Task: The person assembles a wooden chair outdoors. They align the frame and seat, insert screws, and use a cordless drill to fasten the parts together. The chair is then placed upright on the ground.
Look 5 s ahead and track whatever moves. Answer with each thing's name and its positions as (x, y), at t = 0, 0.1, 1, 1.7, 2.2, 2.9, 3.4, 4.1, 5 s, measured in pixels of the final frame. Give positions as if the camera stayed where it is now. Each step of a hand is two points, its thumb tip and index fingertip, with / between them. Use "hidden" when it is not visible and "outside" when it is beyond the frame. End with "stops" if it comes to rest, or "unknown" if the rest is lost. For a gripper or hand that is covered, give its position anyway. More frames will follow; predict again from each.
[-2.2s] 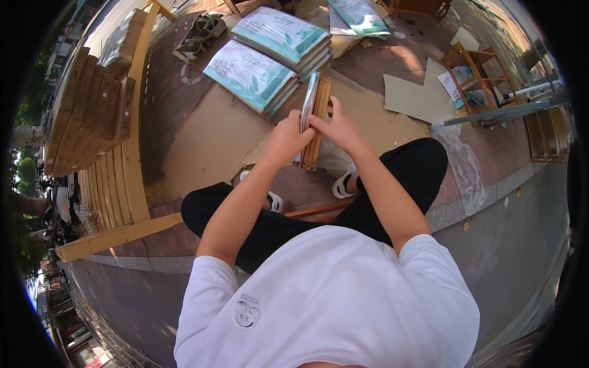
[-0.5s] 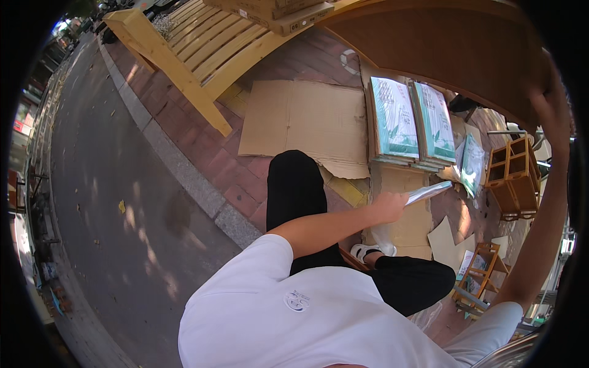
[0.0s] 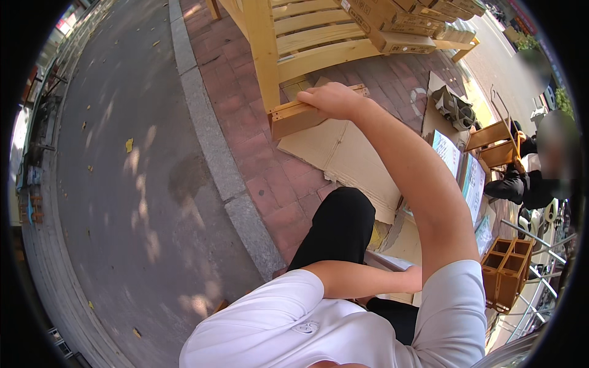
wooden shelf panel: (308, 116) (293, 117) (281, 108) stops
wooden shelf panel: (308, 109) (292, 108) hidden hidden hidden hidden hidden hidden hidden
wooden side frame with handle: hidden hidden hidden (431, 284) (429, 285) (430, 292) (423, 302) (419, 297) (404, 294)
wooden side frame with handle: hidden hidden hidden (433, 282) (430, 284) (432, 291) (425, 300) (422, 294) (406, 290)
plastic packaging with printed cardboard sheet: (391, 263) (391, 262) (414, 277) (455, 298) (456, 301) (454, 303) (446, 317) (446, 301) (440, 289)
small clear screw bag: hidden hidden hidden hidden hidden (402, 282) (414, 303) (415, 303) (435, 338)
left hand: (420, 285)/(426, 280) (422, 286)/(428, 280) (417, 281)/(420, 278) (420, 273)/(424, 265) (417, 276)/(423, 269) (423, 286)/(425, 278) (424, 298)/(423, 294) (427, 263)/(426, 260) (447, 260)/(448, 253)
right hand: (322, 109)/(308, 100) (308, 106)/(294, 99) (463, 263)/(472, 243) (384, 267)/(391, 263) (373, 258)/(372, 256) (402, 282)/(407, 278) (427, 302)/(422, 295) (427, 299)/(423, 293) (412, 295)/(412, 283)

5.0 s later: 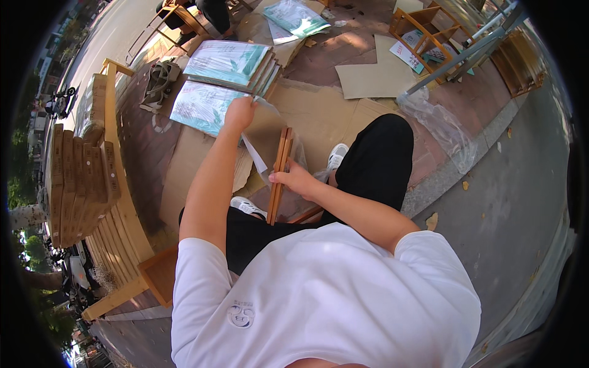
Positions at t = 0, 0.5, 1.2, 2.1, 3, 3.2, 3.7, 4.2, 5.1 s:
wooden side frame with handle: (281, 177) (328, 124) (501, 120) (190, 106) (167, 142) (181, 123) (193, 111) (170, 126) (149, 219)
wooden side frame with handle: (276, 175) (333, 124) (504, 123) (198, 99) (165, 144) (180, 125) (191, 113) (168, 128) (149, 220)
plastic packaging with printed cardboard sheet: (261, 138) (261, 171) (348, 20) (383, 71) stops
small clear screw bag: (331, 133) (363, 113) (528, 169) (204, 97) (328, 150) (333, 158) (331, 154) (329, 156) (325, 155)
left hand: (258, 104)/(252, 105) (230, 151)/(232, 144) (291, 49)/(273, 45) (282, 150)/(262, 122) (158, 130)/(161, 133) (169, 105)/(173, 109) (191, 85)/(191, 88) (166, 116)/(165, 118) (145, 241)/(144, 237)
right hand: (273, 175)/(276, 160) (374, 106)/(345, 109) (539, 179)/(522, 142) (191, 85)/(205, 80) (322, 138)/(317, 140) (330, 145)/(325, 147) (328, 142)/(324, 145) (323, 144)/(320, 145) (315, 143)/(315, 147)

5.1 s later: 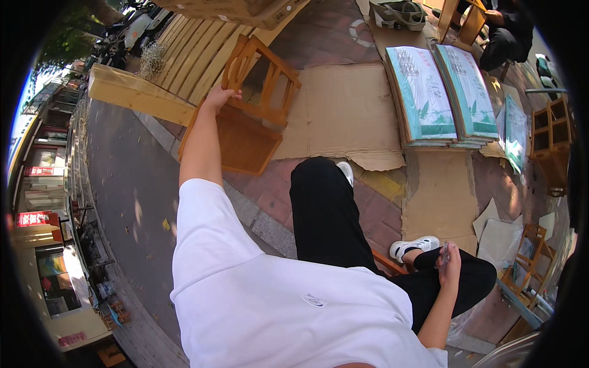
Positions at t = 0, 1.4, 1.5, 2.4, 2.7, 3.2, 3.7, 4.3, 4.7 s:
small clear screw bag: (445, 257) (471, 231) (465, 238) (464, 259) (468, 272) (473, 294) (466, 300) (465, 243) (494, 318)
left hand: (236, 94)/(239, 88) (465, 239)/(469, 226) (461, 238)/(464, 233) (453, 250)/(460, 248) (471, 273)/(480, 258) (484, 283)/(482, 281) (478, 289)/(476, 287) (479, 231)/(477, 236) (505, 308)/(504, 308)
right hand: (452, 244)/(447, 242) (473, 238)/(475, 224) (472, 245)/(472, 233) (484, 262)/(482, 260) (481, 272)/(486, 269) (487, 289)/(489, 286) (477, 298)/(481, 293) (429, 338)/(433, 339) (479, 324)/(477, 317)

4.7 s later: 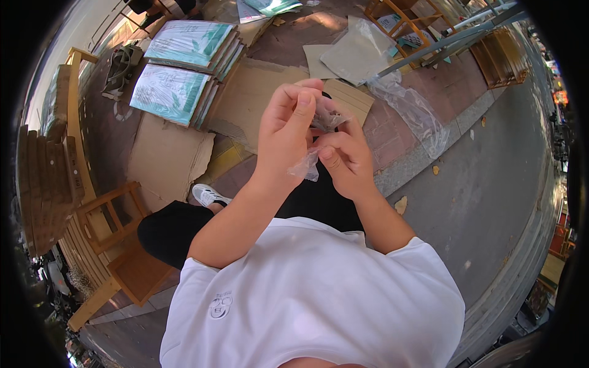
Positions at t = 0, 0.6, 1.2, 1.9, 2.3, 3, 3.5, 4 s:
small clear screw bag: (328, 115) (325, 130) (320, 127) hidden hidden hidden hidden hidden
left hand: (308, 95)/(317, 93) (191, 138)/(192, 130) (203, 152)/(203, 148) (224, 160)/(226, 157) (232, 171)/(233, 167) (256, 177)/(258, 174) (235, 183)/(236, 179) (161, 192)/(161, 189)
right hand: (321, 147)/(316, 144) (328, 124)/(326, 128) (321, 125)/(318, 128) (369, 120)/(376, 121) (328, 183)/(327, 181) (338, 146)/(328, 156) (352, 190)/(359, 181) (332, 145)/(331, 145)

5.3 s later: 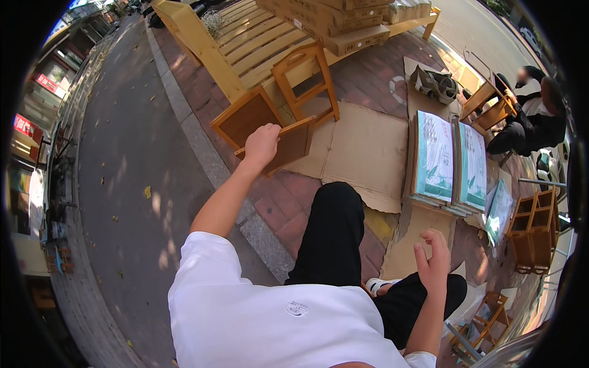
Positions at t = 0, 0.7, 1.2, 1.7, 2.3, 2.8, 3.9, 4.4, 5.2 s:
wooden shelf panel: (287, 144) (454, 202) (455, 248) (438, 245) (429, 240) stops
wooden side frame with handle: (307, 86) (306, 88) (313, 90) (369, 73) (500, 144) (504, 171) (448, 98) (431, 112) (482, 128)
small metal screws: hidden hidden hidden hidden hidden hidden (413, 296) (410, 297) (460, 310)
left hand: (279, 139)/(277, 133) (296, 65)/(290, 57) (321, 70)/(313, 69) (356, 19)/(344, 28) (494, 138)/(478, 147) (498, 181)/(474, 194) (409, 127)/(400, 148) (406, 124)/(396, 147) (448, 166)/(427, 177)
right hand: (418, 246)/(424, 234) (471, 241)/(473, 237) (461, 279)/(464, 278) (433, 261)/(433, 264) (410, 256)/(416, 253) (414, 249)/(424, 245) (405, 294)/(406, 298) (404, 294)/(405, 296) (455, 309)/(460, 309)

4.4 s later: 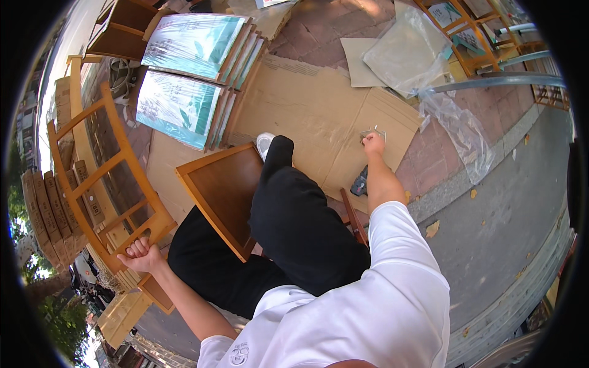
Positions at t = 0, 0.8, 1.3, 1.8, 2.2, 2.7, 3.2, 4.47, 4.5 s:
wooden side frame with handle: (106, 179) (65, 199) (198, 265) (202, 223) (200, 226) (204, 212) (215, 201) (211, 205) (211, 205)
small metal screws: (365, 139) (379, 130) hidden hidden hidden (273, 215) (278, 283) (182, 143) (181, 142)
left hand: (116, 255)/(134, 258) (116, 288)/(133, 286) (181, 306)/(177, 314) (168, 258)/(169, 259) (227, 266)/(199, 246) (248, 245)/(237, 235) (260, 239)/(250, 229) (251, 240)/(245, 235) (251, 240)/(246, 235)
right hand: (363, 140)/(366, 138) (385, 131)/(388, 122) (274, 191)/(256, 185) (250, 202)/(235, 202) (248, 198)/(235, 199) (275, 211)/(272, 209) (288, 279)/(285, 287) (176, 146)/(177, 136) (177, 146)/(177, 136)

